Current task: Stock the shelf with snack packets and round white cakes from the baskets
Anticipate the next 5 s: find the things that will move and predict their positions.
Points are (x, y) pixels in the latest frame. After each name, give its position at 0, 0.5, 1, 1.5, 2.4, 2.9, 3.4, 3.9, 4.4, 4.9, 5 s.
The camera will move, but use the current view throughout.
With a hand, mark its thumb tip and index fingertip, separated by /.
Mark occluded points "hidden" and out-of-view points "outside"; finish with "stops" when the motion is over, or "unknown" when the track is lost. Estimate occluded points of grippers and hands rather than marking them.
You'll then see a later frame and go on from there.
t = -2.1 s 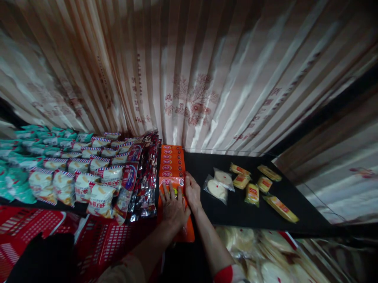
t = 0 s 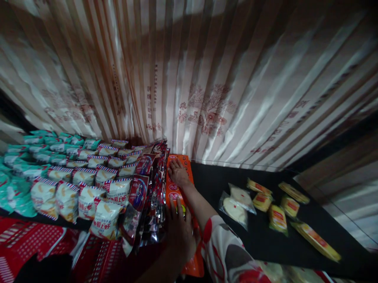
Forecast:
right hand: (169, 169)/(169, 162) (167, 169)/(168, 162) (169, 166)/(170, 159) (208, 173)/(200, 169) (195, 164)/(192, 162) (193, 163)/(190, 161) (185, 169)/(182, 165) (170, 172)/(168, 165) (168, 173)/(167, 165) (169, 170)/(170, 161) (178, 167)/(179, 160)

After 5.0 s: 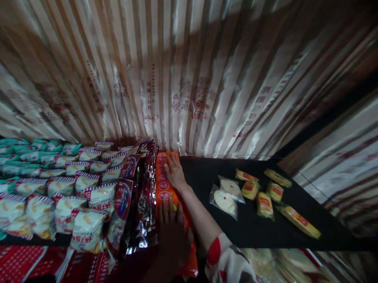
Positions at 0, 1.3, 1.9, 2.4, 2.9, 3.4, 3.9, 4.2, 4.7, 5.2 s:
right hand: (166, 165)/(168, 157) (202, 168)/(190, 167) (186, 179)/(183, 182) (187, 179)/(184, 177) (193, 170)/(187, 166) (176, 177)/(173, 169) (163, 187)/(160, 180) (161, 188)/(157, 179) (181, 193)/(177, 186) (219, 247)/(213, 233)

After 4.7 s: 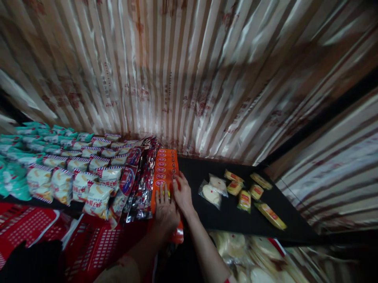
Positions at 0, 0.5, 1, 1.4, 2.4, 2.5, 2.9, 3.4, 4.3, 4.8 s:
left hand: (178, 206)/(175, 190) (178, 203)/(174, 188) (177, 257)/(186, 253) (164, 272)/(175, 267) outside outside outside outside outside outside
right hand: (175, 181)/(172, 175) (200, 222)/(197, 213) (200, 221)/(196, 213) (193, 220)/(190, 213) (195, 225)/(190, 216) (196, 226)/(192, 217) (223, 254)/(220, 245) (221, 254)/(223, 248) unknown

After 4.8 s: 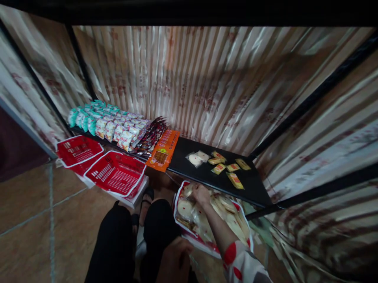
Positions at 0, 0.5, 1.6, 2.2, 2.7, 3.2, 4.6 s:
wrapped round white cake with red label: hidden (194, 192) (176, 203) (182, 228) (210, 254) (208, 225) (200, 174)
left hand: (186, 252)/(194, 256) (181, 224)/(186, 204) (168, 206)/(172, 199) (178, 220)/(178, 218) (209, 248)/(206, 242) (209, 217)/(206, 219) (195, 172)/(192, 170)
right hand: (194, 187)/(194, 190) (206, 190)/(207, 193) (188, 198)/(186, 204) (202, 229)/(200, 226) (217, 256)/(212, 250) (214, 225)/(209, 230) (202, 175)/(203, 182)

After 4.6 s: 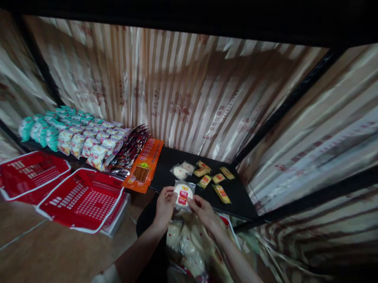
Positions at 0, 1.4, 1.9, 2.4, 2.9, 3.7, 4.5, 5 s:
wrapped round white cake with red label: (183, 196) (169, 146) stops
red basket of round white cakes: (198, 245) (198, 245) (198, 245) (198, 245) (195, 242) (180, 237) (175, 232) (174, 231)
left hand: (177, 195)/(175, 191) (172, 149)/(173, 147) (177, 153)/(178, 151) (186, 234)/(187, 232) (184, 266)/(182, 228) (162, 254)/(166, 225) (150, 244)/(155, 221) (168, 240)/(171, 222)

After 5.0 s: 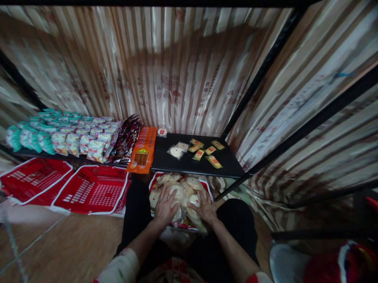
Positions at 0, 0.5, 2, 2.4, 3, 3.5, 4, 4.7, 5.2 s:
wrapped round white cake with red label: hidden hidden (175, 150) (171, 147) (165, 134) (163, 132) stops
left hand: (175, 203)/(176, 190) (175, 194)/(178, 184) (171, 154)/(172, 152) (166, 144)/(169, 142) (163, 136)/(165, 134) (164, 138)/(167, 134) (165, 139)/(166, 135) (151, 146)/(149, 142) (154, 148)/(150, 142)

